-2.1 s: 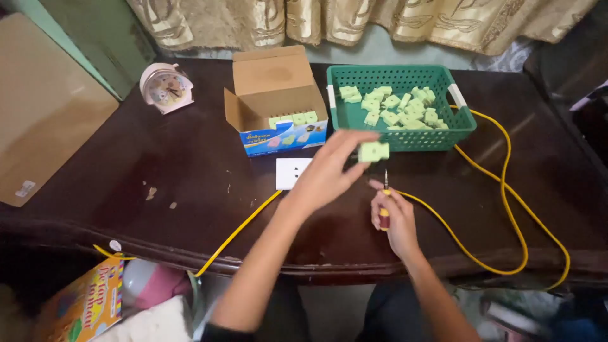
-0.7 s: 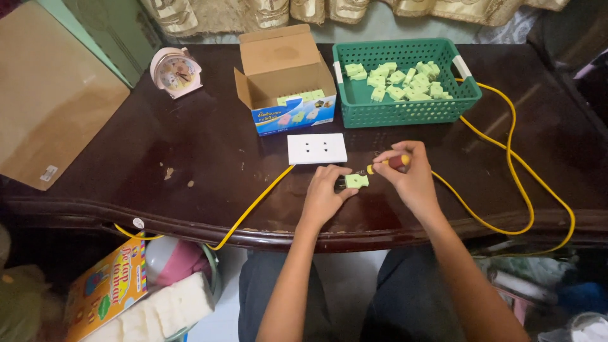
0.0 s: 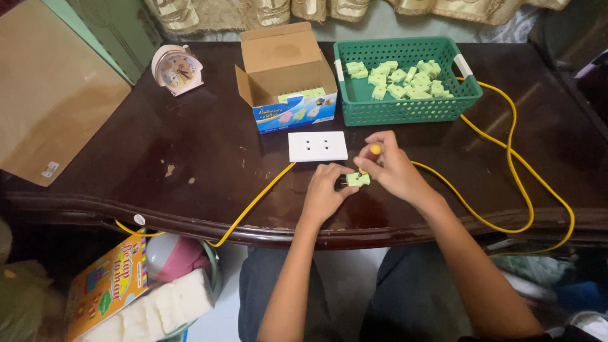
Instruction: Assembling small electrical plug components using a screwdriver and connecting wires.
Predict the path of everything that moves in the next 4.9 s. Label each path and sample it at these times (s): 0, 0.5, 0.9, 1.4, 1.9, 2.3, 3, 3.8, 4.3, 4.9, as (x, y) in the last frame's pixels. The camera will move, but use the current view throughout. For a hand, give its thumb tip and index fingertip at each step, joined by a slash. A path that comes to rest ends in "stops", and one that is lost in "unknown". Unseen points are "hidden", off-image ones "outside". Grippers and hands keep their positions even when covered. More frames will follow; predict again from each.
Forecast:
red and yellow screwdriver: (370, 159) (362, 157) (355, 160) (363, 157) (365, 161) (362, 157) (361, 166) (365, 163) (368, 162) (377, 164)
right hand: (362, 163)/(370, 143) (365, 150)/(359, 144) (360, 152)/(348, 139) (364, 150)/(364, 143) (362, 150)/(370, 143) (371, 142)/(358, 133) (361, 149)/(364, 136) (361, 150)/(367, 146) (363, 154)/(375, 147) (378, 151)/(381, 150)

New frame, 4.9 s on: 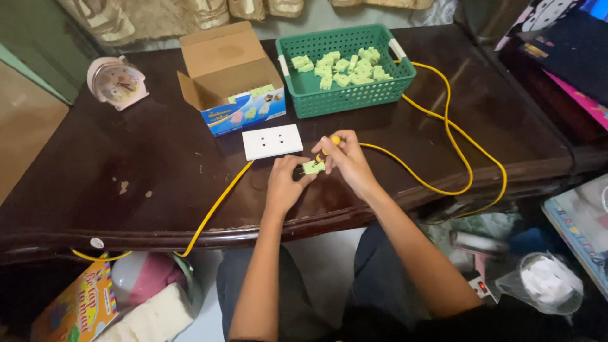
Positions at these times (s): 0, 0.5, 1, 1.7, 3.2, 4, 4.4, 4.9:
red and yellow screwdriver: (327, 150) (324, 144) (319, 142) (311, 144) (319, 141) (325, 136) (327, 135) (332, 131)
left hand: (316, 178)/(308, 163) (315, 178)/(308, 163) (314, 177)/(307, 163) (314, 179)/(308, 165) (314, 173)/(308, 158) (318, 188)/(305, 154) (322, 185)/(308, 160) (330, 171)/(316, 155)
right hand: (325, 138)/(329, 137) (335, 132)/(326, 122) (320, 130)/(318, 127) (313, 131)/(303, 126) (315, 133)/(318, 126) (324, 121)/(326, 121) (326, 121)/(330, 124) (334, 115)/(337, 120)

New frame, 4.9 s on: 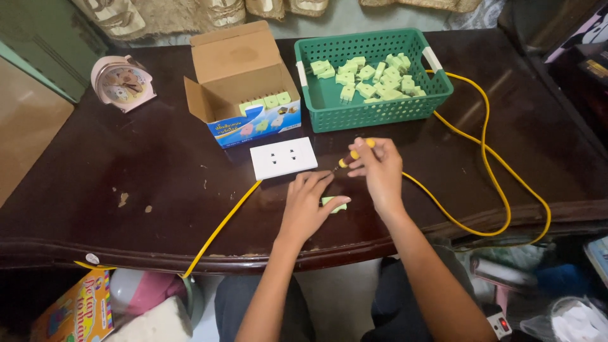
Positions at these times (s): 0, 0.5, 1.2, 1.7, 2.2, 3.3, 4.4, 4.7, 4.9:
red and yellow screwdriver: (353, 156) (370, 145) (368, 151) (364, 154) (353, 156) (337, 164) (342, 171) stops
metal plug pin: hidden hidden hidden hidden (317, 194) (312, 155) (313, 162) stops
left hand: (348, 201)/(333, 178) (338, 217)/(330, 197) (342, 208)/(333, 197) (326, 191)/(324, 181) (318, 190)/(317, 194) (310, 161)/(308, 152) (315, 169)/(311, 162) stops
right hand: (357, 139)/(361, 143) (369, 146)/(376, 147) (366, 153)/(373, 142) (363, 140)/(358, 141) (352, 147)/(347, 171) (337, 166)/(333, 166) (334, 181)/(341, 173) (337, 183)/(343, 171) (332, 182)/(340, 168)

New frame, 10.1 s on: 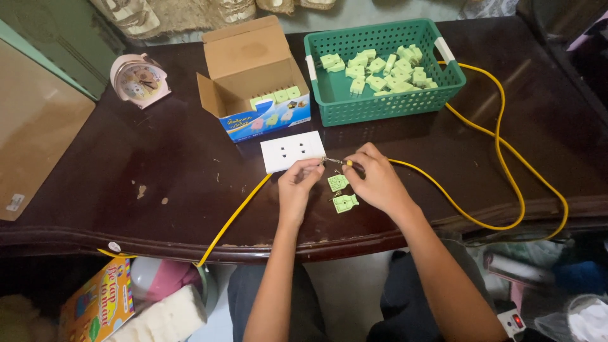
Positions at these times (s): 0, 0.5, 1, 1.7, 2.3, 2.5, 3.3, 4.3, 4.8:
metal plug pin: (323, 160) (323, 161) (323, 161) (323, 161) (324, 161) (324, 161) (324, 162) (317, 180) (319, 187)
left hand: (323, 169)/(320, 161) (323, 170)/(321, 162) (323, 170)/(320, 161) (324, 170)/(321, 162) (326, 170)/(322, 163) (326, 170)/(322, 163) (326, 170)/(323, 163) (311, 187)/(313, 184) (330, 200)/(327, 199)
right hand: (345, 170)/(346, 164) (346, 176)/(348, 165) (344, 179)/(349, 166) (346, 174)/(348, 166) (345, 177)/(352, 165) (345, 178)/(352, 162) (351, 176)/(351, 163) (344, 181)/(348, 176) (346, 182)/(349, 176)

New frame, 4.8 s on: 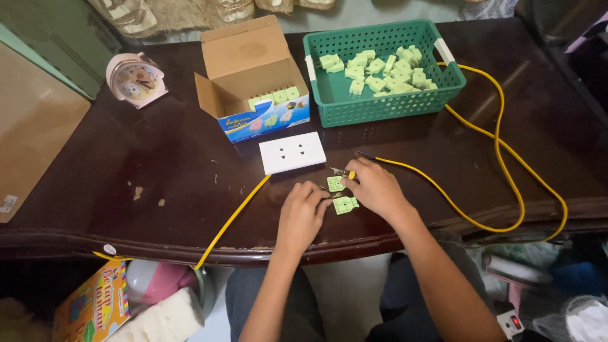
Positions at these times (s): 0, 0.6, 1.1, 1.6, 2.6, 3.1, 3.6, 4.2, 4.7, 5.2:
red and yellow screwdriver: (353, 176) (352, 168) stops
metal plug pin: (335, 196) (320, 172) (319, 156) (321, 155) (318, 161) stops
left hand: (330, 202)/(327, 200) (314, 182)/(316, 181) (316, 165)/(316, 156) (318, 165)/(318, 157) (317, 170)/(316, 163) stops
right hand: (345, 183)/(348, 178) (343, 177)/(349, 171) (340, 171)/(341, 171) (341, 169)/(342, 168) (340, 176)/(343, 168) stops

